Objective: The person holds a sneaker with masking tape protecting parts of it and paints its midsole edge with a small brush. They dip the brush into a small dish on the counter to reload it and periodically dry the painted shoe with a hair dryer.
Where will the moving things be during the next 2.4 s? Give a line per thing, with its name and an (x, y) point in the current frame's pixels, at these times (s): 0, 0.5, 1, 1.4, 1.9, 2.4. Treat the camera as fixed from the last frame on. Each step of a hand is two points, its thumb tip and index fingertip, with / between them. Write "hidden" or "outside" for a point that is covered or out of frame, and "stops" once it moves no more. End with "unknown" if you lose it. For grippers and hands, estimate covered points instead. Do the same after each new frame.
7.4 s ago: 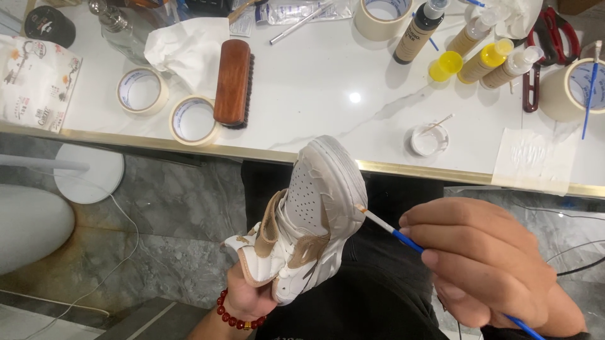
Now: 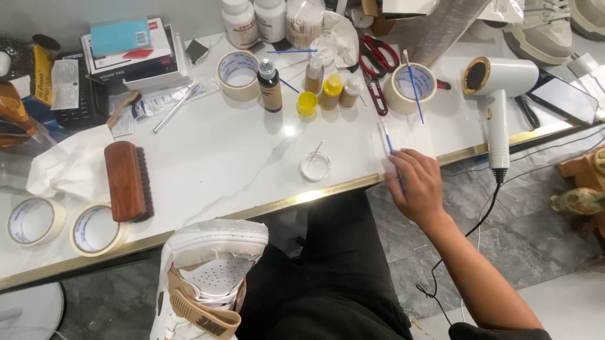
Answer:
white and tan sneaker: hidden hidden (234, 265) (208, 295) outside outside
white and gold hair dryer: (499, 90) (499, 90) (519, 103) (355, 299) outside (276, 300)
right hand: (389, 171)/(394, 157) (385, 189)/(401, 158) (504, 148)/(505, 149) (403, 316)/(377, 273) outside/(290, 320) (327, 293)/(312, 289)

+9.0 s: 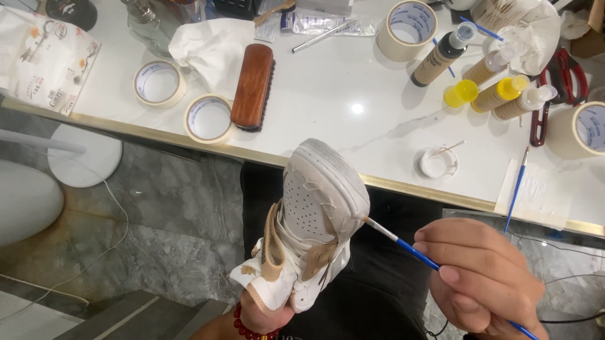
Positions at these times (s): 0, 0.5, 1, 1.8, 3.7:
flat-tipped blue paintbrush: (444, 272) (446, 277) (463, 267) (471, 265) (452, 289)
right hand: (455, 276)/(454, 262) (467, 288)/(458, 272) (465, 261)/(465, 252) (434, 241)/(436, 238) (433, 278)/(454, 287)

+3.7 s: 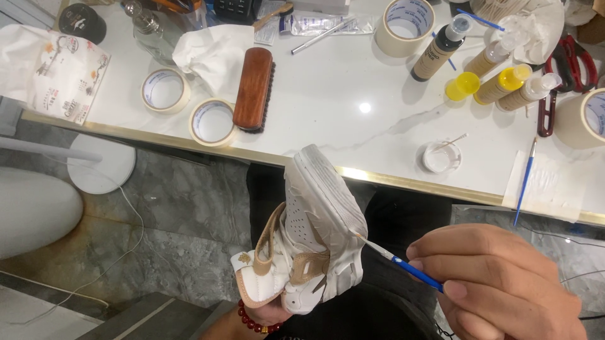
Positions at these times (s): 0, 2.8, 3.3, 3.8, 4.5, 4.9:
flat-tipped blue paintbrush: (449, 290) (481, 286) (498, 256) (489, 241) (453, 287) (451, 281)
right hand: (429, 279)/(450, 287) (463, 281)/(470, 262) (547, 269)/(515, 234) (528, 253)/(508, 222) (444, 270)/(466, 265) (461, 294)/(458, 272)

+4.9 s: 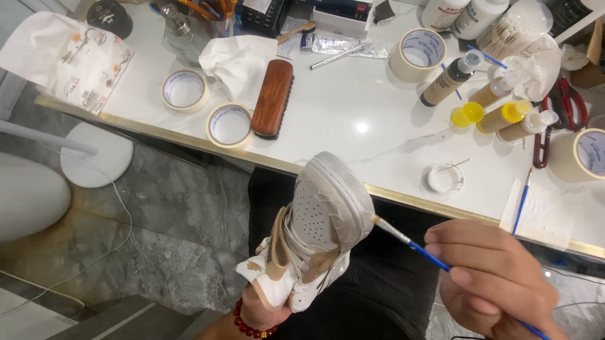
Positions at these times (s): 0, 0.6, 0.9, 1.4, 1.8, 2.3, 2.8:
flat-tipped blue paintbrush: (458, 274) (465, 274) (446, 287) (447, 284) (449, 271) (447, 277) (481, 221)
left hand: (260, 266)/(290, 241) (272, 291)/(291, 245) (267, 290)/(288, 248) (274, 294)/(291, 242) (272, 295)/(293, 247) (270, 288)/(289, 253) (271, 293)/(288, 255)
right hand: (468, 285)/(465, 267) (454, 272)/(463, 264) (433, 292)/(436, 273) (430, 292)/(435, 268) (435, 277)/(442, 261) (440, 285)/(446, 267) (517, 219)/(490, 206)

